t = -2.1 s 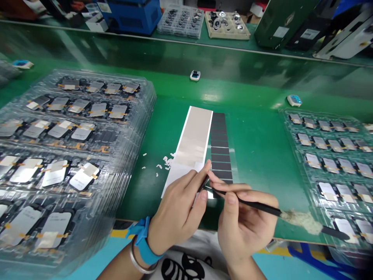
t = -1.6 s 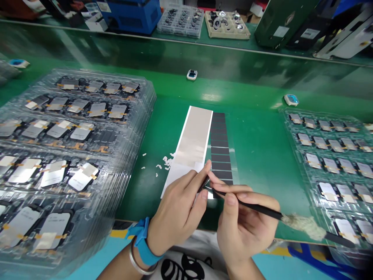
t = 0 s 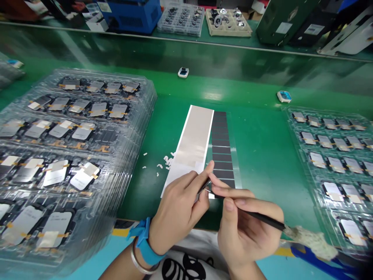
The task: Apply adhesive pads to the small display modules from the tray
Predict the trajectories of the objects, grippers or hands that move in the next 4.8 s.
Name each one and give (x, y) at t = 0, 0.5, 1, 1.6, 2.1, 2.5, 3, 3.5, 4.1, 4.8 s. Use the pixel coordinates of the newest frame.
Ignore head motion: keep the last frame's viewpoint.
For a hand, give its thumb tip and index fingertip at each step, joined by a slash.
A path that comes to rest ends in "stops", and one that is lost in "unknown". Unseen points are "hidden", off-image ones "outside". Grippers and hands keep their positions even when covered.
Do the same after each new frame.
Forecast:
black tweezers with a wad of adhesive: (279, 226) (289, 220) (268, 205) (272, 208) (278, 214) (298, 202) (266, 188) (266, 188) (258, 200) (293, 228)
small display module: (206, 185) (197, 215) (92, 132) (103, 140) stops
small display module: (83, 131) (83, 131) hidden hidden (61, 127) (136, 170) (225, 221) (223, 217) (206, 200) (203, 188)
left hand: (204, 187)/(218, 161) (192, 230)/(212, 204) (98, 126)/(89, 134) (84, 131)/(89, 122) (81, 137)/(80, 132) (72, 197)/(92, 179) (223, 221)/(226, 221) (220, 220)/(229, 214) (201, 202)/(207, 208) (207, 189)/(222, 172)
right hand: (225, 198)/(239, 205) (249, 197)/(269, 208) (238, 190)/(251, 201) (237, 194)/(252, 200) (241, 197)/(259, 206) (248, 186)/(259, 188) (236, 191)/(237, 190) (235, 189)/(239, 188) (250, 198)/(251, 200) (238, 200)/(253, 209)

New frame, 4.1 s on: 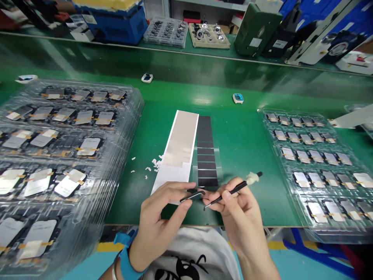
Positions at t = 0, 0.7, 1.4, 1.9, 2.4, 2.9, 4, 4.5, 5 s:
black tweezers with a wad of adhesive: (234, 191) (253, 206) (245, 205) (245, 205) (244, 208) (242, 210) (247, 212) (232, 205) (225, 206)
small display module: (191, 196) (189, 185) (188, 184) (188, 184) (188, 182) (188, 183) (189, 182) (43, 141) (70, 139)
left hand: (187, 198)/(192, 203) (192, 186)/(205, 170) (191, 187)/(200, 161) (190, 187)/(199, 161) (188, 186)/(199, 160) (188, 186)/(199, 160) (189, 189)/(202, 168) (42, 140)/(37, 153) (50, 134)/(57, 128)
right hand: (227, 189)/(229, 191) (215, 191)/(224, 196) (208, 191)/(215, 193) (205, 191)/(214, 194) (205, 192)/(213, 194) (202, 193)/(208, 196) (208, 192)/(217, 197) (201, 193)/(205, 201) (198, 194)/(201, 196)

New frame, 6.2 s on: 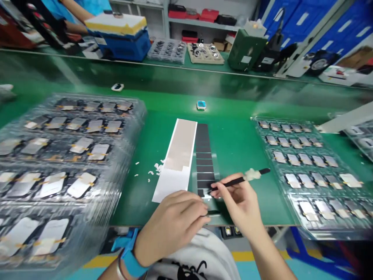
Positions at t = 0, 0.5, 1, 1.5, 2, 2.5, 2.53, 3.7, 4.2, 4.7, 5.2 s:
black tweezers with a wad of adhesive: (239, 180) (235, 185) (246, 184) (246, 194) (241, 190) (238, 195) (238, 196) (235, 202) stops
small display module: (212, 213) (209, 211) (207, 205) (194, 192) (189, 185) stops
left hand: (209, 216)/(208, 219) (206, 211)/(206, 212) (202, 207)/(203, 209) (189, 192)/(185, 203) (191, 187)/(199, 176) (190, 186)/(198, 162) stops
right hand: (218, 184)/(221, 184) (215, 191)/(218, 190) (223, 185)/(227, 187) (224, 191)/(228, 193) (212, 186)/(217, 189) (208, 186)/(213, 189) (208, 186)/(213, 189) (202, 190)/(208, 192) stops

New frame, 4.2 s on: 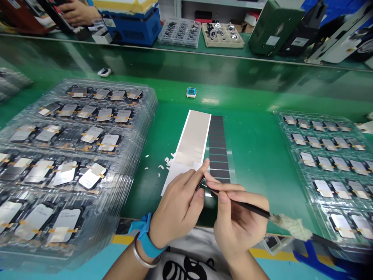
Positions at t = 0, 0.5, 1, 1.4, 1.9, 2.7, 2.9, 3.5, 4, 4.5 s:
black tweezers with a wad of adhesive: (266, 215) (266, 214) (265, 214) (228, 198) (249, 164) (45, 115) (48, 112) (254, 155) (259, 184) (257, 183)
small display module: (200, 183) (201, 184) (201, 183) (197, 204) (215, 158) (67, 131) (71, 131) stops
small display module: (48, 133) (48, 133) (48, 133) (48, 133) (41, 134) (28, 135) (25, 136) (134, 178) (215, 210) (215, 207)
left hand: (203, 188)/(213, 160) (200, 184)/(213, 162) (203, 184)/(214, 161) (196, 217)/(199, 163) (37, 131)/(46, 116) (38, 132)/(45, 129) (17, 116)/(26, 125) (218, 254)/(215, 255) (211, 211)/(220, 208) (211, 209)/(220, 207)
right hand: (220, 193)/(229, 198) (222, 194)/(231, 199) (221, 192)/(229, 196) (205, 200)/(203, 198) (223, 155)/(226, 162) (50, 125)/(64, 118) (43, 107)/(65, 107) (247, 154)/(233, 169) (228, 183)/(232, 185) (230, 182)/(234, 184)

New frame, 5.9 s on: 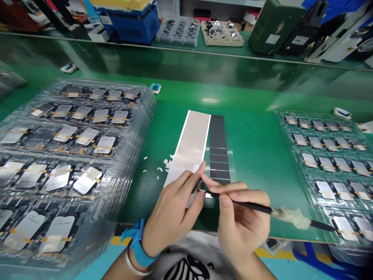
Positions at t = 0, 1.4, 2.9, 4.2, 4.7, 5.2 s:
black tweezers with a wad of adhesive: (265, 209) (262, 214) (259, 223) hidden (248, 204) (251, 205)
small display module: (197, 186) (197, 185) (197, 187) (32, 133) stops
small display module: (14, 135) (14, 135) (14, 135) hidden hidden outside
left hand: (202, 190)/(208, 162) (197, 189)/(207, 162) (196, 188)/(207, 163) (33, 123)/(23, 134) (31, 134)/(22, 130) (22, 127)/(22, 123)
right hand: (224, 193)/(232, 199) (219, 197)/(228, 199) (212, 201)/(220, 203) unknown

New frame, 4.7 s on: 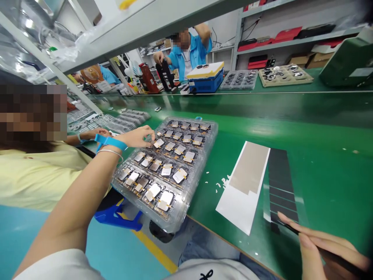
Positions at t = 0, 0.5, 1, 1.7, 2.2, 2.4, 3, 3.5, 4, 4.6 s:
black tweezers with a wad of adhesive: (329, 256) (334, 258) outside (344, 241) (344, 241) (351, 243) (368, 261) outside (370, 273) (364, 268)
small display module: hidden (148, 140) (224, 217) (274, 249) (275, 249) (277, 249) (269, 222) (263, 222) (262, 216) (262, 215)
left hand: (156, 144)/(153, 142) (157, 140)/(155, 138) (210, 221)/(217, 223) (281, 251)/(280, 253) (279, 251)/(279, 252) (278, 247)/(279, 250) (265, 222)/(261, 228) (266, 221)/(287, 213) (268, 219)/(280, 201) (269, 218)/(280, 198)
right hand: (289, 231)/(299, 242) (294, 231)/(299, 243) (306, 228)/(314, 231) (299, 229)/(306, 233) (299, 227)/(304, 231) (307, 228)/(314, 234) (321, 238)/(329, 243) (309, 240)/(327, 249) (299, 231)/(313, 237) (295, 229)/(310, 234)

